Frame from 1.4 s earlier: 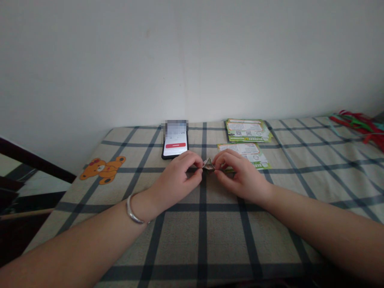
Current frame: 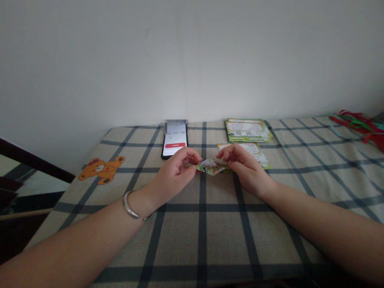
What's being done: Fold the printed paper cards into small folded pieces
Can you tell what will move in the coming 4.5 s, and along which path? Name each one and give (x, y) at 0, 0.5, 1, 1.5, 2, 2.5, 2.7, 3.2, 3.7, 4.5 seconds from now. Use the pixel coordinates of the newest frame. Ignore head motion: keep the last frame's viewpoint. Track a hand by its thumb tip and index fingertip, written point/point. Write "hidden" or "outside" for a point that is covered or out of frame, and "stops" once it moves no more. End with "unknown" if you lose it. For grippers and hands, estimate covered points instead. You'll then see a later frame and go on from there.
small folded paper boat: (212, 166) (211, 168) (214, 168) (214, 169) (214, 170) (212, 171) (211, 172) (211, 172) (212, 175) (213, 178)
left hand: (195, 167)/(201, 163) (198, 169)/(207, 172) (204, 174)/(211, 177) (205, 175)/(212, 178) (205, 177)/(212, 179) (198, 172)/(206, 174) (197, 171)/(204, 172) (201, 173)/(199, 173) (203, 173)/(202, 176) (210, 179)/(199, 179)
right hand: (228, 164)/(226, 162) (221, 167)/(219, 172) (217, 170)/(215, 168) (217, 171)/(217, 172) (213, 173)/(212, 174) (218, 173)/(221, 170) (218, 174)/(223, 170) (219, 174)/(225, 172) (219, 175)/(223, 173) (216, 177)/(224, 175)

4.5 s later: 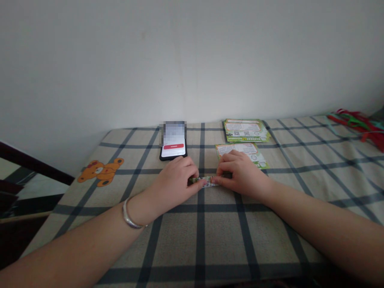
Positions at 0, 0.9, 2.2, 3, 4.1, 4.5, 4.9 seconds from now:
left hand: (205, 182)/(195, 182) (205, 183)/(196, 182) (199, 182)/(191, 183) (195, 180)/(191, 181) (202, 186)/(198, 181) (203, 182)/(198, 182) (200, 179)/(194, 182)
right hand: (211, 180)/(219, 178) (210, 182)/(218, 178) (213, 180)/(221, 178) (217, 176)/(222, 175) (210, 184)/(214, 179) (210, 180)/(211, 181) (211, 177)/(212, 178)

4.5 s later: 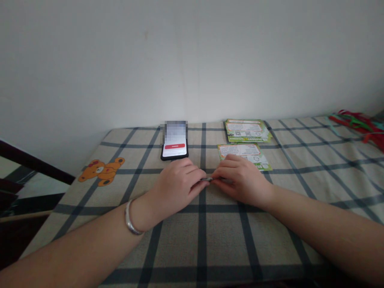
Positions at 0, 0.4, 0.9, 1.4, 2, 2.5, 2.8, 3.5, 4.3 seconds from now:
small folded paper boat: (209, 180) (208, 176) (206, 170) (207, 170) (208, 172) (206, 177) (207, 176) (207, 166) (219, 138)
left hand: (206, 183)/(202, 183) (203, 179)/(198, 182) (193, 171)/(197, 171) (194, 172)/(190, 177) (200, 175)/(199, 173) (204, 177)/(197, 182) (204, 177)/(196, 182) (195, 171)/(197, 168) (194, 178)/(201, 171)
right hand: (213, 181)/(215, 182) (214, 177)/(216, 179) (225, 171)/(210, 170) (228, 169)/(213, 168) (214, 177)/(215, 174) (211, 179)/(213, 180) (211, 176)/(212, 176) (225, 168)/(221, 165) (230, 141)/(232, 144)

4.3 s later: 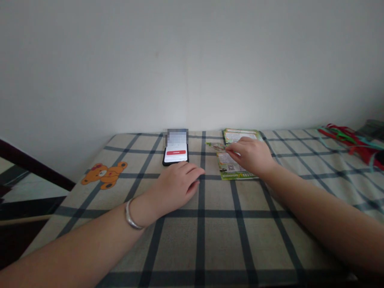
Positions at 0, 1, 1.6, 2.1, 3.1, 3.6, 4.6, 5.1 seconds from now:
small folded paper boat: (219, 147) (202, 128) stops
green-bordered printed paper card: (237, 165) (237, 165) (237, 165) (239, 164) (238, 160) (229, 164) (212, 166) (213, 168)
left hand: (197, 181)/(204, 175) (200, 181)/(206, 178) (201, 180)/(205, 178) (201, 182)/(205, 179) (201, 182)/(205, 179) (198, 179)/(205, 166) (202, 183)/(201, 184) (205, 185)/(203, 187)
right hand: (228, 150)/(230, 152) (211, 133)/(209, 132) (231, 161)/(224, 155) (237, 179)/(225, 166) (239, 169)/(224, 154) (232, 170)/(220, 160) (224, 178)/(218, 179) (219, 188)/(215, 182)

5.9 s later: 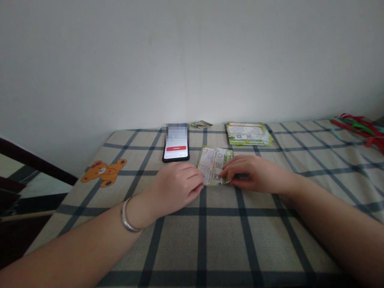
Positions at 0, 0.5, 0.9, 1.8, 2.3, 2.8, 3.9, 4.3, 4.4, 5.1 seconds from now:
green-bordered printed paper card: (214, 166) (212, 168) (211, 183) (215, 184) (214, 181) (215, 180) (215, 184) stops
left hand: (203, 184)/(202, 184) (206, 188)/(205, 188) (204, 182)/(206, 176) (205, 182)/(207, 175) (208, 188)/(209, 180) (204, 182)/(204, 182) (201, 182)/(197, 172) stops
right hand: (233, 182)/(227, 184) (224, 189)/(222, 191) (230, 199)/(227, 204) (221, 181)/(222, 183) (219, 174)/(221, 172) (219, 170)/(221, 166) (219, 172)/(222, 173) (217, 172)/(220, 171) (217, 172)/(220, 171) (215, 177)/(215, 172)

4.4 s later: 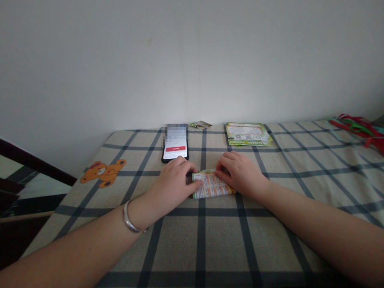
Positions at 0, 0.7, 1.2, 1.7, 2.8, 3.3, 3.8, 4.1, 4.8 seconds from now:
green-bordered printed paper card: (213, 185) (212, 185) (211, 186) (209, 181) (210, 175) stops
left hand: (199, 182)/(195, 175) (198, 178)/(196, 175) (198, 176)/(196, 177) (195, 171)/(194, 175) (195, 169)/(196, 164) (194, 167)/(196, 164) (194, 168)/(197, 167) stops
right hand: (216, 172)/(219, 171) (214, 177)/(214, 173) (214, 178)/(214, 172) (219, 174)/(216, 168) (219, 167)/(220, 162) (219, 167)/(222, 164) (220, 167)/(220, 165) (221, 167)/(220, 167) (220, 168)/(219, 169)

